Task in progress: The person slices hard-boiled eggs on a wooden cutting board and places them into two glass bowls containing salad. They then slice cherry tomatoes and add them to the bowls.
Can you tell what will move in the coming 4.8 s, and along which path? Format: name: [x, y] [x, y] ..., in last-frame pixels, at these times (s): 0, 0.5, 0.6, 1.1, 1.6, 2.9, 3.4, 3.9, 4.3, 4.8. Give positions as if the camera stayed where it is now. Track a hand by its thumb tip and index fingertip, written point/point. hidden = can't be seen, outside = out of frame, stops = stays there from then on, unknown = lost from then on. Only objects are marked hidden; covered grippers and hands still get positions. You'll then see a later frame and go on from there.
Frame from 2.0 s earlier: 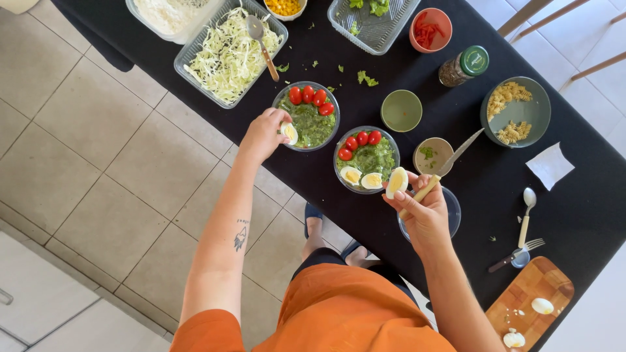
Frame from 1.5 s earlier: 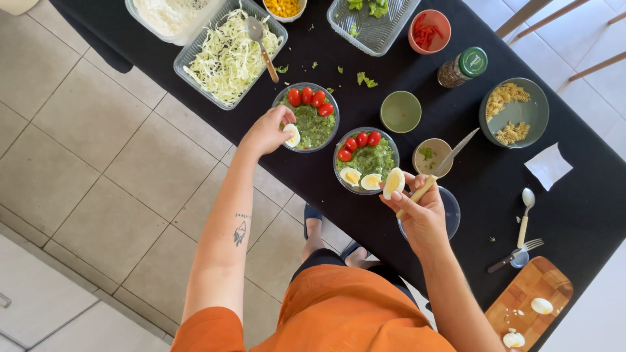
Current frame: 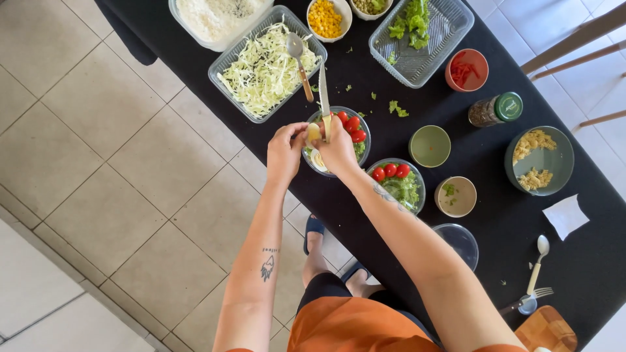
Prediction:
cream-handled knife: [326, 110] [321, 101] [322, 100] [327, 103] [315, 102] [464, 131] [483, 244] [411, 238] stops
left hand: [304, 131]/[307, 124] [310, 128]/[309, 127] [313, 126]/[310, 126] [309, 128]/[309, 125] [304, 134]/[306, 128] [267, 178]/[256, 173] [337, 268]/[335, 272] [373, 209]/[369, 208] [372, 211]/[369, 205] [372, 209]/[371, 202]
right hand: [310, 142]/[322, 132] [310, 132]/[324, 127] [313, 132]/[326, 126] [315, 137]/[327, 129] [314, 140]/[321, 127] [426, 153]/[453, 149] [485, 259]/[479, 269] [423, 258]/[415, 241] [418, 256]/[412, 239] [418, 256]/[411, 239]

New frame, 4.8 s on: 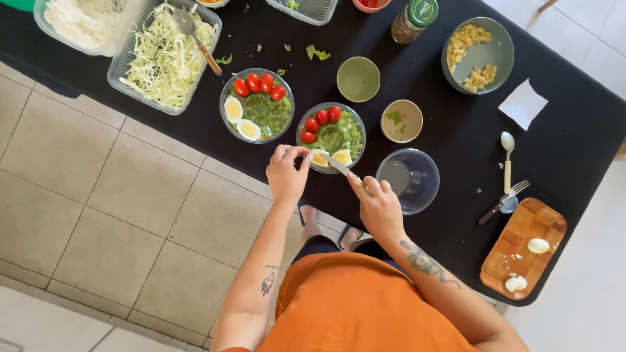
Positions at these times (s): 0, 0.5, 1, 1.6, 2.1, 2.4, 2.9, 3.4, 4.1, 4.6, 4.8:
cream-handled knife: [348, 173] [351, 176] [346, 176] [356, 172] [395, 177] [473, 231] [588, 293] [468, 197] [452, 189] stops
small salmon-pink bowl: [372, 3] [372, 3] [372, 3] [372, 3] [372, 3] [372, 3] [372, 3] [372, 3] [372, 3] [444, 40] [472, 132]
left hand: [311, 160]/[307, 153] [310, 160]/[306, 155] [311, 160]/[307, 155] [313, 158]/[306, 152] [371, 183]/[366, 182] [498, 240]/[491, 239] [579, 315]/[561, 283] [510, 217]/[492, 226] outside [427, 40]/[434, 9] [458, 125]/[466, 105]
right hand: [364, 190]/[351, 176] [369, 195]/[353, 177] [363, 194]/[347, 178] [377, 192]/[360, 176] [413, 198]/[411, 183] [486, 256]/[498, 246] [579, 302]/[592, 298] [479, 212]/[483, 198] [482, 173]/[492, 162] [505, 141]/[498, 144] [510, 163]/[515, 160]

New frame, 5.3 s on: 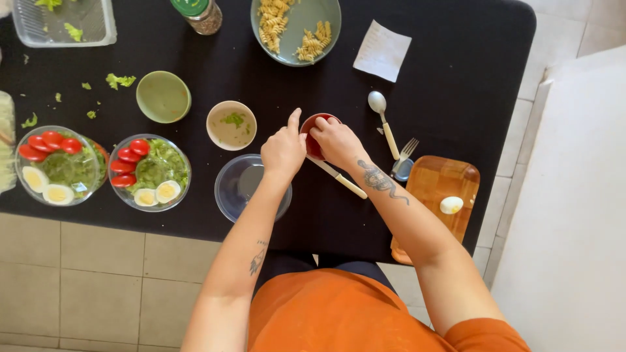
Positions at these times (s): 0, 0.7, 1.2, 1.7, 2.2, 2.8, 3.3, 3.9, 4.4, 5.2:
small salmon-pink bowl: [319, 136] [318, 138] [321, 140] [60, 234] outside outside outside outside outside outside
bunch of red pepper strips: hidden [340, 132] [336, 135] [134, 188] [178, 168] [150, 175] stops
bunch of red pepper strips: hidden hidden hidden hidden hidden hidden hidden [16, 224] [59, 168] [61, 168]
left hand: [302, 134]/[296, 110] [258, 187]/[250, 169] [296, 145]/[300, 125] [48, 251]/[32, 223] outside outside outside outside outside outside
right hand: [323, 143]/[316, 134] [334, 145]/[334, 131] [325, 152]/[325, 138] [110, 216]/[100, 203] [160, 176]/[156, 172] [127, 186]/[111, 181] [29, 237]/[18, 224] outside [48, 178]/[36, 170] outside

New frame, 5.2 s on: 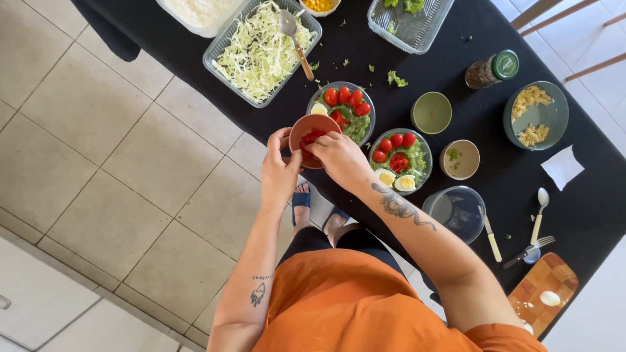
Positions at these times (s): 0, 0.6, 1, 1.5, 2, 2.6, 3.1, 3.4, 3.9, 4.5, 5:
cream-handled knife: [490, 234] [490, 234] [490, 234] [490, 234] [490, 234] [490, 234] [490, 234] [490, 234] [486, 231] [530, 245] [538, 224]
small salmon-pink bowl: [315, 140] [311, 130] [311, 132] [313, 110] [297, 113] [295, 123] [400, 174] [510, 216] [508, 209] [517, 217] [517, 217]
bunch of red pepper strips: hidden [306, 135] [309, 141] [317, 124] [338, 121] [339, 123] stops
small clump of red pepper pieces: hidden hidden hidden hidden [294, 111] [293, 119] [402, 169] [510, 210] [510, 208] [522, 213] [544, 217]
left hand: [296, 153]/[289, 132] [293, 142]/[288, 122] [289, 137]/[288, 122] [294, 113]/[292, 99] [275, 119]/[271, 103] [271, 129]/[267, 112] [378, 166]/[382, 149] [496, 204]/[503, 188] [503, 200]/[509, 190] [522, 216]/[522, 209] [553, 221]/[543, 211]
right hand: [313, 155]/[313, 153] [325, 164]/[307, 140] [309, 170]/[303, 150] [318, 141]/[317, 127] [339, 131]/[333, 116] [356, 128]/[340, 121] [508, 179]/[516, 175] [574, 273]/[585, 269] [491, 254]/[502, 244] [533, 248]/[528, 251] [544, 227]/[537, 236]

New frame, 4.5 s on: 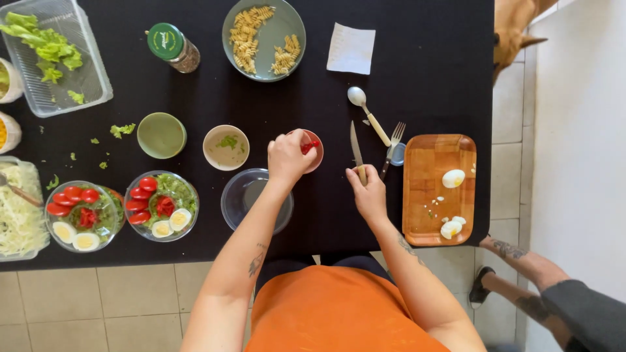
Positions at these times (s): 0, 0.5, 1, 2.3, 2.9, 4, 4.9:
cream-handled knife: [359, 160] [340, 139] [317, 151] [306, 152] stops
small clump of red pepper pieces: [309, 147] [299, 149] [305, 158] [303, 167] [299, 168] [299, 160] [299, 162]
left hand: [313, 149]/[306, 143] [304, 149]/[299, 142] [303, 153]/[301, 148] [306, 152]/[304, 157] [301, 153]/[299, 159] [298, 155]/[296, 154] [298, 151]/[296, 154]
right hand: [349, 169]/[354, 170] [329, 148]/[341, 156] [317, 160]/[313, 175] [307, 155]/[313, 182] [303, 153]/[315, 181] stops

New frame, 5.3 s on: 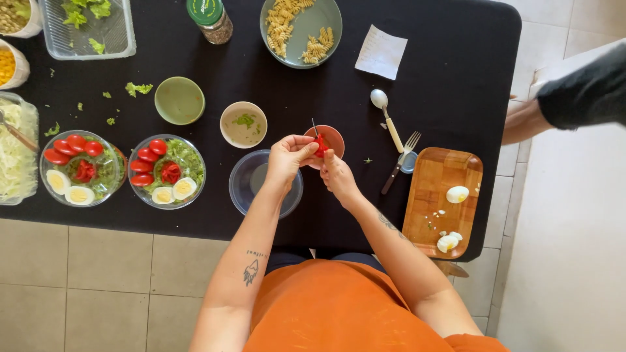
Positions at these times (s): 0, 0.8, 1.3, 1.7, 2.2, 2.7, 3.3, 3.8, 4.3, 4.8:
cream-handled knife: [321, 146] [321, 147] [329, 161] [330, 162] [332, 159] [329, 167] [323, 148] [324, 144] [323, 146] [326, 153]
small clump of red pepper pieces: [320, 147] [320, 146] [321, 149] [320, 148] [317, 160] [317, 153] [317, 145] [320, 144] stops
left hand: [320, 143]/[315, 140] [325, 142]/[320, 145] [319, 142]/[315, 141] [320, 141]/[317, 138] [318, 160]/[319, 155] [321, 158]/[317, 148] [319, 143]/[316, 139] [324, 143]/[322, 142] [327, 147]/[322, 143] [322, 145]/[318, 139]

